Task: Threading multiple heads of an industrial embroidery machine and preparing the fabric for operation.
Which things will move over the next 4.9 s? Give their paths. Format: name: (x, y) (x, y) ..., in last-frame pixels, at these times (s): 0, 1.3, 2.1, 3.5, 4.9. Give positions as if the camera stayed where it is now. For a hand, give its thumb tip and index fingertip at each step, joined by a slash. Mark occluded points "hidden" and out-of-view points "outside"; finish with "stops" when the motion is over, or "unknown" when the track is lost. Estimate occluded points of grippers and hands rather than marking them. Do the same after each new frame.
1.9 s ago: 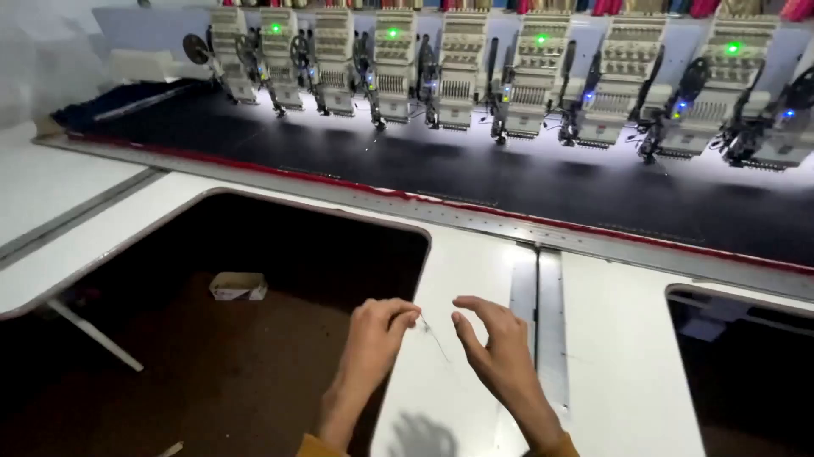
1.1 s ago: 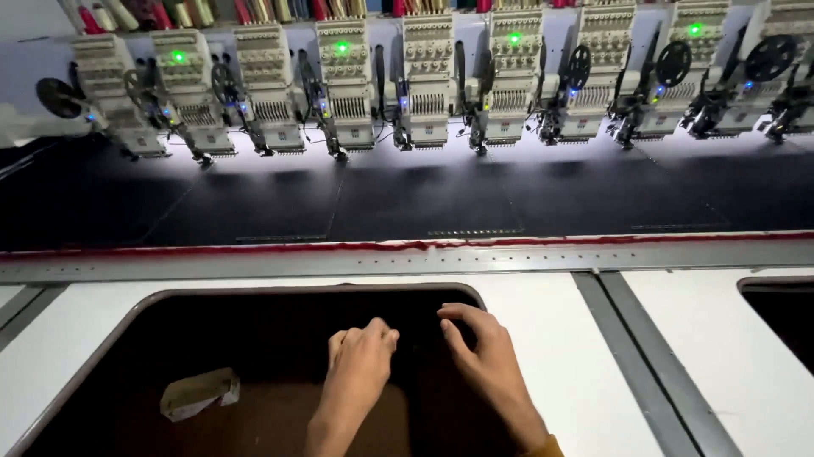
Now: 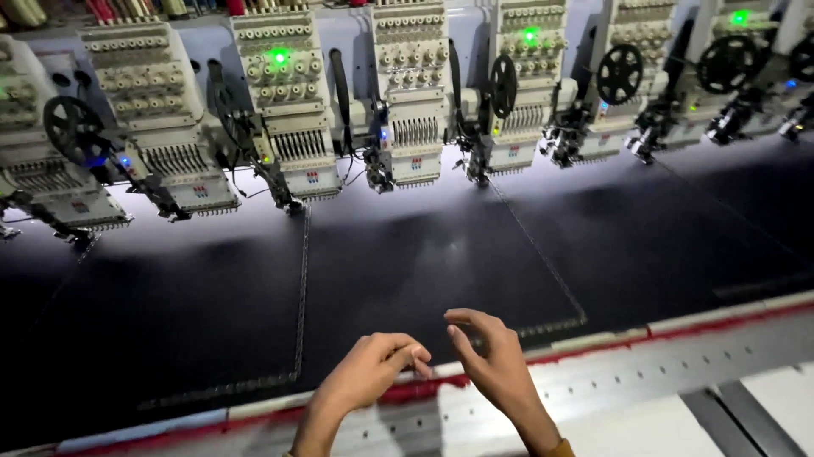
left hand: (417, 347)/(429, 367) (404, 394)/(454, 366) (432, 346)/(451, 329) (478, 183)/(455, 166) (497, 125)/(485, 117)
right hand: (452, 330)/(443, 319) (467, 402)/(484, 431) (493, 360)/(489, 335) (465, 269)/(487, 245) (462, 266)/(481, 247)

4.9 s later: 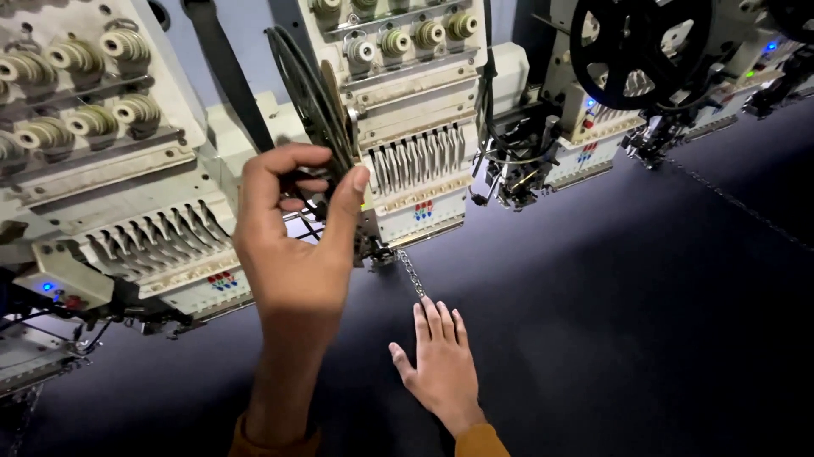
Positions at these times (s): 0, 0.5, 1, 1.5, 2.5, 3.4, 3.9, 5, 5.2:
left hand: (358, 174)/(325, 160) (325, 262)/(315, 266) (338, 418)/(295, 393) (305, 424)/(250, 411) (270, 334)/(260, 308) (273, 305)/(273, 308) (274, 315)/(272, 323) (309, 346)/(294, 324) (296, 384)/(262, 361)
right hand: (392, 345)/(417, 305) (401, 343)/(421, 303) (355, 381)/(371, 333) (325, 403)/(334, 350) (294, 370)/(298, 338) (308, 359)/(312, 328) (310, 367)/(314, 331) (317, 373)/(319, 336) (302, 378)/(301, 341)

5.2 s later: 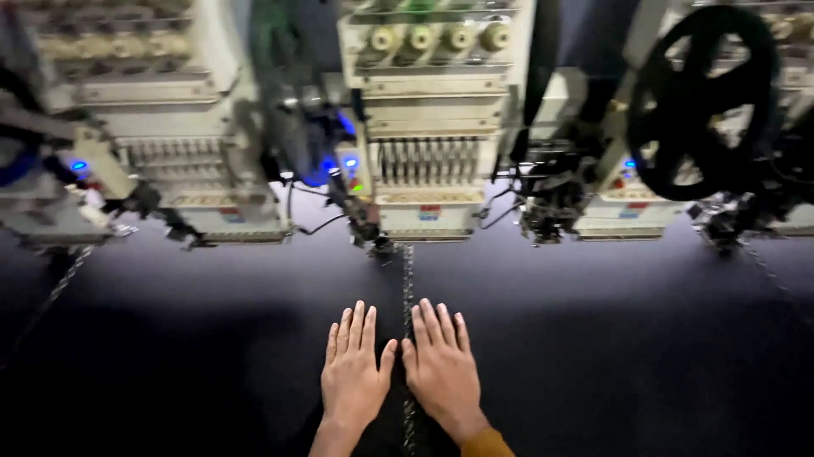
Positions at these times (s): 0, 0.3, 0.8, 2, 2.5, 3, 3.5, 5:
left hand: (394, 344)/(371, 310) (281, 379)/(254, 345) (40, 424)/(3, 392) outside outside (2, 254)/(7, 247) (1, 275)/(6, 275) outside
right hand: (406, 343)/(415, 308) (307, 370)/(321, 326) (40, 432)/(68, 377) (34, 337)/(55, 302) (29, 345)/(33, 319) (13, 368)/(21, 337) outside/(5, 340) (17, 368)/(42, 334)

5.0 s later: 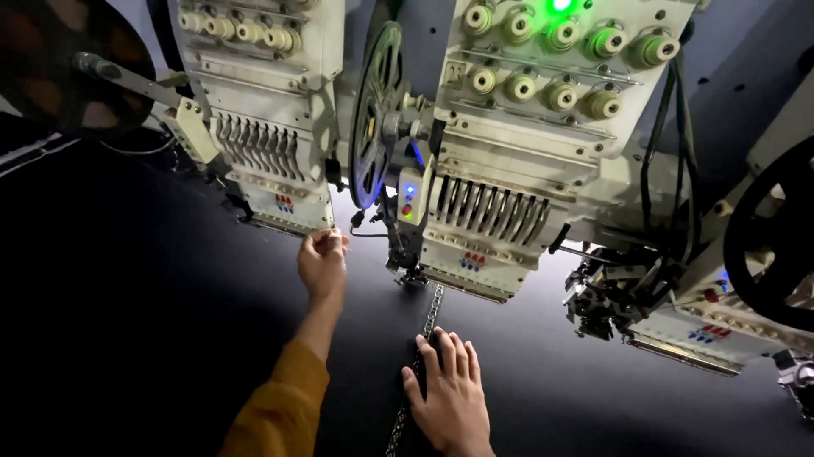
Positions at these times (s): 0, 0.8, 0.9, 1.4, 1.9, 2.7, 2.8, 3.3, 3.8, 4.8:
thin embroidery thread: hidden hidden hidden hidden hidden hidden (776, 337) (764, 350) (728, 359) (730, 329)
left hand: (335, 233)/(334, 234) (358, 290)/(331, 281) (372, 319)/(337, 301) (502, 419)/(474, 376) (701, 430)/(668, 389) (754, 348)/(754, 337) (763, 344)/(768, 339) (745, 360)/(755, 366) (731, 356)/(723, 353) (702, 330)/(706, 340)
right hand: (406, 371)/(418, 340) (395, 375)/(412, 336) (397, 391)/(411, 349) (505, 452)/(515, 404) outside/(698, 425) (802, 318)/(802, 328) (801, 344)/(797, 354) (793, 416)/(790, 357) (731, 367)/(723, 373) (763, 329)/(757, 326)

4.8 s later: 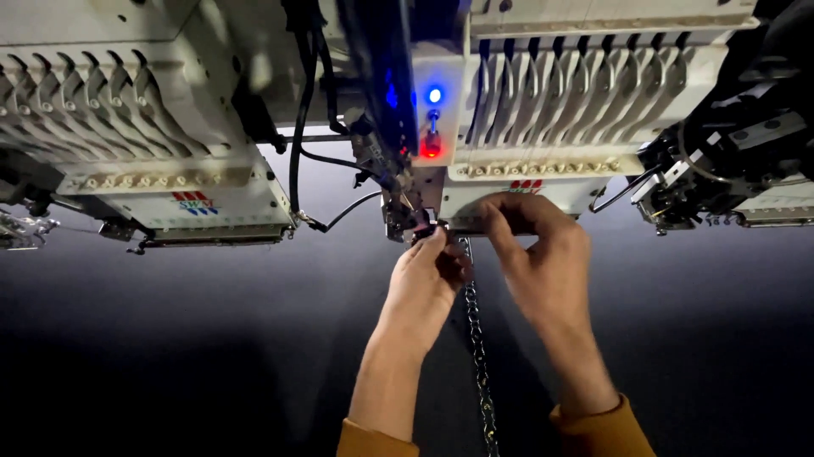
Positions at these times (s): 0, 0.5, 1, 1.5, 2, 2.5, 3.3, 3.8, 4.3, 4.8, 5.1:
thin embroidery thread: (460, 218) (457, 220) (448, 226) (429, 262) (442, 258) (445, 245) (446, 244) stops
left hand: (442, 229)/(447, 244) (444, 233)/(452, 247) (441, 236)/(446, 249) (428, 270)/(425, 263) (433, 261)/(436, 256) (428, 251)/(439, 241) (434, 257)/(440, 234) stops
right hand: (485, 209)/(479, 206) (474, 212)/(476, 209) (458, 224)/(461, 219) (449, 284)/(437, 261) (448, 267)/(447, 257) (452, 246)/(457, 251) (453, 248)/(460, 253) (458, 249)/(463, 248) stops

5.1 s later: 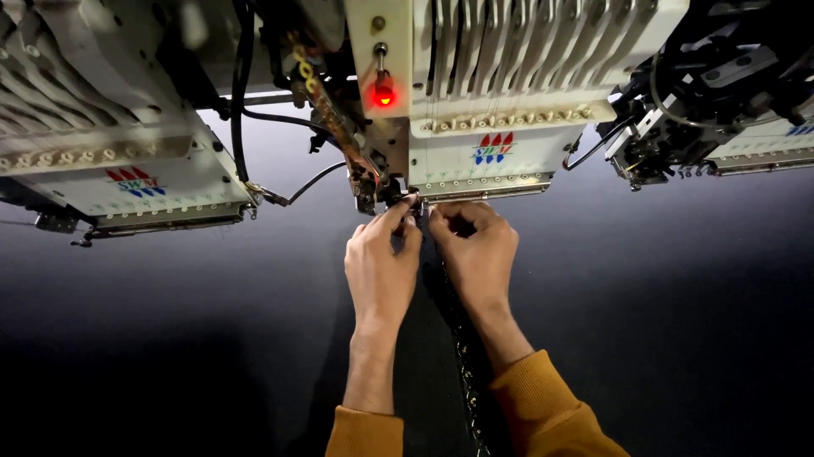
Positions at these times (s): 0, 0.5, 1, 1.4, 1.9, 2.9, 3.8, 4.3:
left hand: (410, 225)/(416, 201) (412, 225)/(417, 201) (411, 225)/(417, 200) (416, 225)/(420, 201) (418, 226)/(421, 201) (412, 225)/(419, 201) (418, 216)/(420, 207) (425, 214)/(416, 220)

